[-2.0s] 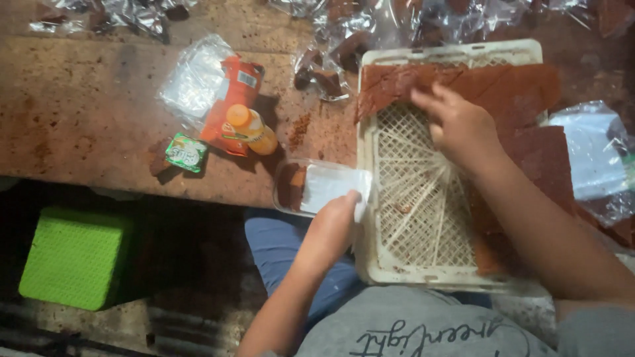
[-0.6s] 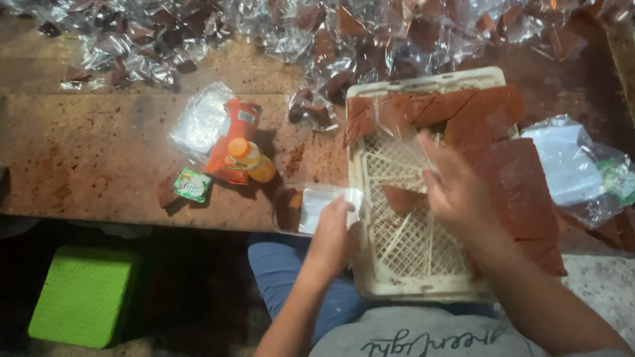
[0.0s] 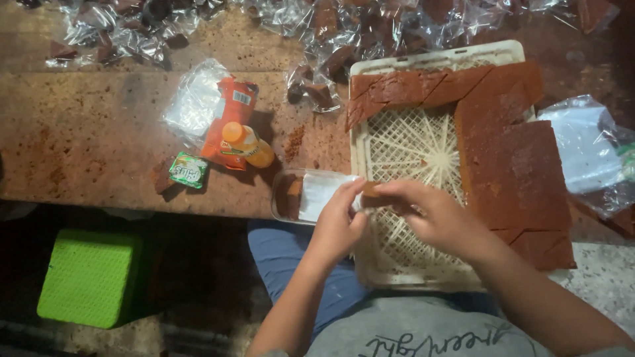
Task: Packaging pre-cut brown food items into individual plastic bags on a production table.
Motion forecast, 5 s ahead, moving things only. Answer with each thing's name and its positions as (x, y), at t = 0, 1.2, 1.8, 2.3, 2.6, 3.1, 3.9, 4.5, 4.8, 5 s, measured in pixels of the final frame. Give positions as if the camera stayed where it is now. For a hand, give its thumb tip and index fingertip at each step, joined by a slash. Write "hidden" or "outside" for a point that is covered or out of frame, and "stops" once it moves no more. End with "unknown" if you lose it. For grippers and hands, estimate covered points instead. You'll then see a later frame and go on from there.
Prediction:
brown cake wedge: hidden (407, 159) (397, 198) (397, 198) (397, 198) (397, 198) (397, 198) (397, 198) (395, 190) (367, 182)
brown cake wedge: hidden (358, 92) (358, 92) (369, 138) (395, 155) (379, 100) hidden hidden hidden hidden
brown cake wedge: hidden (378, 94) (378, 94) (368, 151) (393, 173) (393, 173) (368, 195) (392, 112) hidden hidden
small clear plastic bag: hidden hidden (340, 202) (330, 200) (338, 197) (390, 108) hidden hidden hidden hidden
small clear plastic bag: hidden hidden hidden hidden hidden hidden (358, 197) (393, 98) hidden hidden
left hand: (358, 213)/(366, 184) (389, 180)/(387, 178) (330, 173)/(321, 170) (340, 218)/(341, 216) (352, 212)/(358, 191) (354, 220)/(356, 211) (353, 206)/(359, 175) (356, 226)/(357, 209) (343, 207)/(343, 203) (347, 208)/(351, 185)
right hand: (398, 212)/(377, 195) (403, 185)/(401, 152) (396, 149)/(386, 138) (384, 151)/(376, 120) (406, 170)/(415, 142) (403, 166)/(392, 129) (382, 213)/(374, 197) (431, 163)/(407, 138) (393, 214)/(385, 191) (379, 199)/(365, 176)

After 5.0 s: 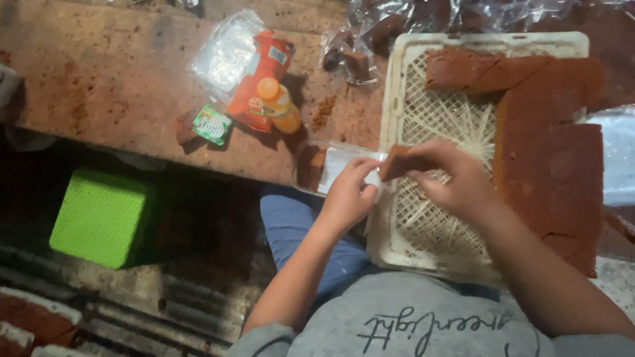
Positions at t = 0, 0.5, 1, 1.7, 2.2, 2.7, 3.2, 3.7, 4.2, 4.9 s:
brown cake wedge: (443, 68) (441, 70) (439, 72) (438, 146) (412, 189) hidden hidden hidden hidden hidden
brown cake wedge: hidden hidden hidden hidden hidden (436, 184) (442, 197) (400, 169) hidden hidden
brown cake wedge: hidden hidden hidden (497, 78) (497, 78) (497, 78) (497, 78) (497, 78) (479, 112) (456, 158)
brown cake wedge: hidden hidden hidden (474, 84) (474, 84) (474, 84) (474, 84) (474, 84) (453, 125) (425, 178)
small clear plastic bag: (369, 169) (439, 24) hidden hidden hidden hidden hidden hidden hidden hidden
small clear plastic bag: hidden (358, 175) (358, 174) (363, 169) (397, 181) hidden hidden hidden hidden hidden
small clear plastic bag: hidden hidden hidden hidden hidden (360, 172) (366, 174) (388, 169) hidden hidden
left hand: (371, 187)/(379, 164) (370, 199)/(373, 192) (364, 200)/(371, 190) (371, 193)/(391, 173) (397, 199)/(416, 166) (370, 196)/(363, 198) (376, 202)/(391, 183) (393, 182)/(409, 154) (374, 199)/(368, 199) (373, 191)/(385, 171)
right hand: (409, 181)/(400, 156) (447, 96)/(423, 76) (445, 104)/(443, 48) (449, 164)/(453, 145) (425, 199)/(409, 180) (456, 162)/(445, 125) (444, 221)/(447, 205) (417, 195)/(404, 182) (478, 98)/(457, 62) (434, 167)/(454, 141)

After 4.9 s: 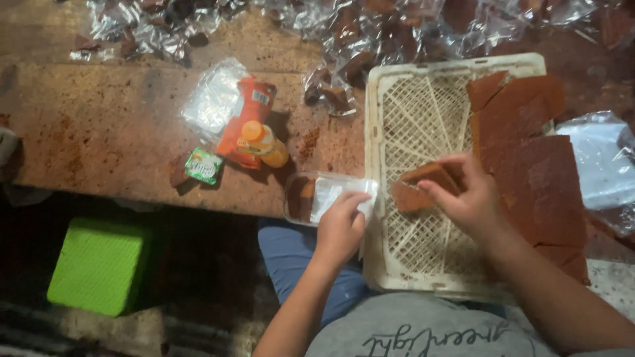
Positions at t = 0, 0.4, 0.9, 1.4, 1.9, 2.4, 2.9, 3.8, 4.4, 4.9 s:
brown cake wedge: (435, 177) (406, 191) hidden hidden hidden hidden hidden hidden hidden hidden
brown cake wedge: (409, 198) (408, 206) (406, 215) (413, 188) (410, 192) (400, 206) (431, 212) hidden hidden hidden
brown cake wedge: hidden hidden hidden hidden hidden (547, 95) (547, 95) (536, 106) (385, 198) hidden
brown cake wedge: hidden hidden hidden hidden hidden hidden hidden hidden (487, 154) (472, 157)
small clear plastic bag: (349, 197) (401, 193) hidden hidden hidden hidden hidden hidden hidden hidden
small clear plastic bag: hidden hidden (351, 201) (350, 198) (351, 200) (386, 197) (431, 214) hidden hidden hidden
small clear plastic bag: hidden hidden hidden hidden hidden hidden hidden (339, 200) (384, 196) hidden
left hand: (361, 214)/(371, 194) (398, 233)/(422, 215) (356, 214)/(357, 210) (361, 216)/(355, 209) (356, 204)/(360, 195) (377, 203)/(390, 184) (399, 232)/(421, 218) (344, 204)/(352, 192) (402, 237)/(415, 212) (343, 222)/(344, 215)
right hand: (417, 186)/(433, 160) (413, 203)/(408, 187) (403, 232)/(398, 190) (425, 200)/(424, 174) (422, 207)/(419, 184) (412, 226)/(406, 217) (450, 210)/(421, 197) (531, 116)/(538, 103) (412, 218)/(408, 194) (471, 164)/(477, 145)

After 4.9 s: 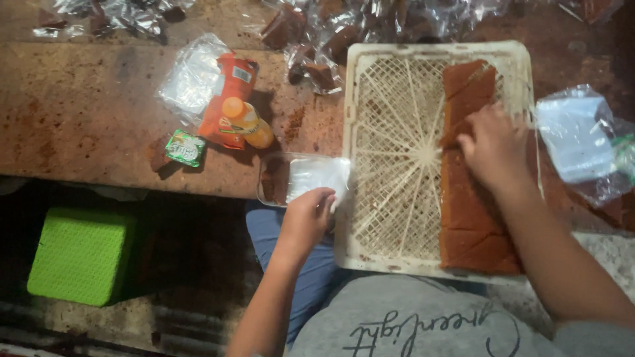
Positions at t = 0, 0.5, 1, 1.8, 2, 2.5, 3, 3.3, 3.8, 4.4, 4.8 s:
brown cake wedge: (456, 137) (352, 176) (416, 195) hidden hidden hidden hidden hidden hidden hidden hidden
brown cake wedge: (409, 199) (409, 199) (409, 199) (409, 199) (409, 199) (409, 199) (409, 199) (409, 199) (408, 200) (401, 181) (387, 189)
small clear plastic bag: (322, 182) (348, 174) (417, 197) hidden hidden hidden hidden hidden hidden hidden hidden
small clear plastic bag: hidden hidden hidden (336, 181) (351, 199) (375, 213) (372, 213) (379, 195) (378, 198) (377, 201) (400, 192)
left hand: (330, 203)/(330, 195) (341, 190)/(352, 158) (361, 203)/(371, 187) (340, 201)/(356, 182) (348, 221)/(365, 210) (367, 235)/(385, 228) (368, 235)/(384, 229) (379, 228)/(391, 196) (366, 212)/(374, 175) (376, 229)/(383, 196) (401, 230)/(415, 210)
right hand: (455, 143)/(461, 125) (375, 195)/(361, 181) (431, 185)/(407, 171) (438, 149)/(436, 127) (508, 136)/(529, 125) (548, 164)/(552, 171) (486, 178)/(502, 164) (449, 206)/(444, 184) (415, 201)/(419, 173) (424, 195)/(414, 189) (416, 195)/(403, 186)

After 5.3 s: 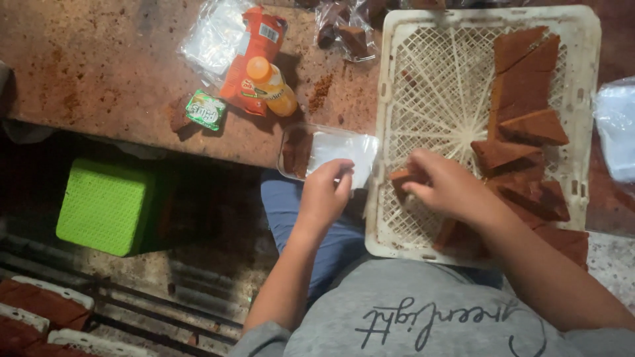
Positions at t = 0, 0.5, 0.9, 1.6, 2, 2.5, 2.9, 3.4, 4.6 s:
brown cake wedge: (405, 181) (421, 169) hidden hidden hidden hidden hidden hidden hidden
brown cake wedge: (501, 155) (501, 155) (485, 163) (449, 151) hidden hidden hidden hidden hidden
brown cake wedge: hidden hidden (464, 192) (464, 192) (445, 176) (406, 167) (404, 174) hidden hidden
small clear plastic bag: (347, 159) (426, 173) hidden hidden hidden hidden hidden hidden hidden
small clear plastic bag: hidden hidden (348, 159) (450, 151) hidden hidden hidden hidden hidden
small clear plastic bag: hidden hidden hidden hidden (347, 159) (392, 162) (400, 170) hidden hidden
left hand: (354, 173)/(357, 166) (413, 207)/(429, 187) (359, 174)/(357, 170) (376, 183)/(388, 175) (351, 176)/(357, 168) (382, 183)/(389, 143) (392, 184)/(400, 149) (351, 183)/(353, 186) (326, 176)/(319, 178)
right hand: (404, 197)/(407, 172) (446, 181)/(425, 158) (479, 174)/(474, 146) (480, 163)/(454, 138) (458, 182)/(446, 171) (423, 197)/(397, 179) (422, 196)/(404, 175) (493, 178)/(477, 128) (586, 157)/(596, 153)

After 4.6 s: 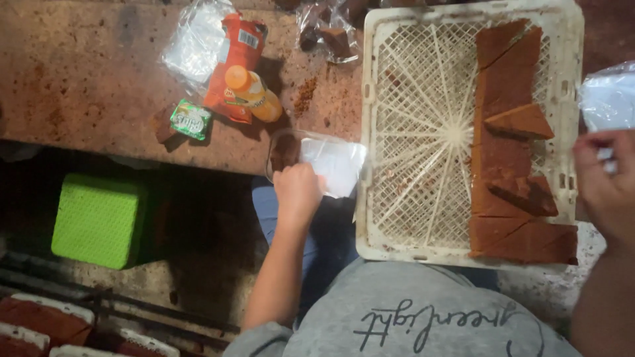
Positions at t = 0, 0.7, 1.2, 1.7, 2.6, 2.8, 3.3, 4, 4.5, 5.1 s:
brown cake wedge: (524, 194) (394, 174) (440, 96) hidden hidden hidden hidden hidden hidden hidden
crosshatched brown cake piece: hidden hidden hidden (407, 201) (407, 201) (407, 201) (407, 201) (407, 201) (407, 201) (438, 176)
brown cake wedge: hidden hidden hidden hidden (522, 95) (416, 163) (480, 13) hidden hidden hidden
brown cake wedge: hidden hidden hidden hidden (433, 161) (433, 161) (433, 161) (373, 160) (416, 124) hidden
brown cake slab: (501, 164) (501, 164) (490, 166) (480, 167) (489, 124) (499, 115) stops
small clear plastic bag: (333, 166) (379, 169) (453, 109) hidden hidden hidden hidden hidden hidden hidden
small clear plastic bag: hidden hidden (337, 159) (332, 155) (348, 144) (378, 154) (457, 34) hidden hidden hidden
small clear plastic bag: hidden hidden hidden hidden hidden hidden (328, 147) (364, 155) (454, 140) (491, 140)
left hand: (316, 178)/(309, 180) (370, 190)/(385, 152) (355, 183)/(358, 171) (339, 164)/(340, 165) (354, 168)/(369, 142) (373, 179)/(389, 143) (347, 173)/(348, 167) (361, 170)/(377, 135) (355, 177)/(376, 164) (387, 191)/(398, 180)
right hand: (572, 151)/(583, 146) (423, 197)/(407, 172) (519, 177)/(492, 143) (474, 168)/(499, 156) (522, 117)/(555, 99) (439, 182)/(425, 154) (476, 168)/(465, 133) (399, 185)/(379, 160) (442, 161)/(423, 130) (484, 169)/(429, 148)

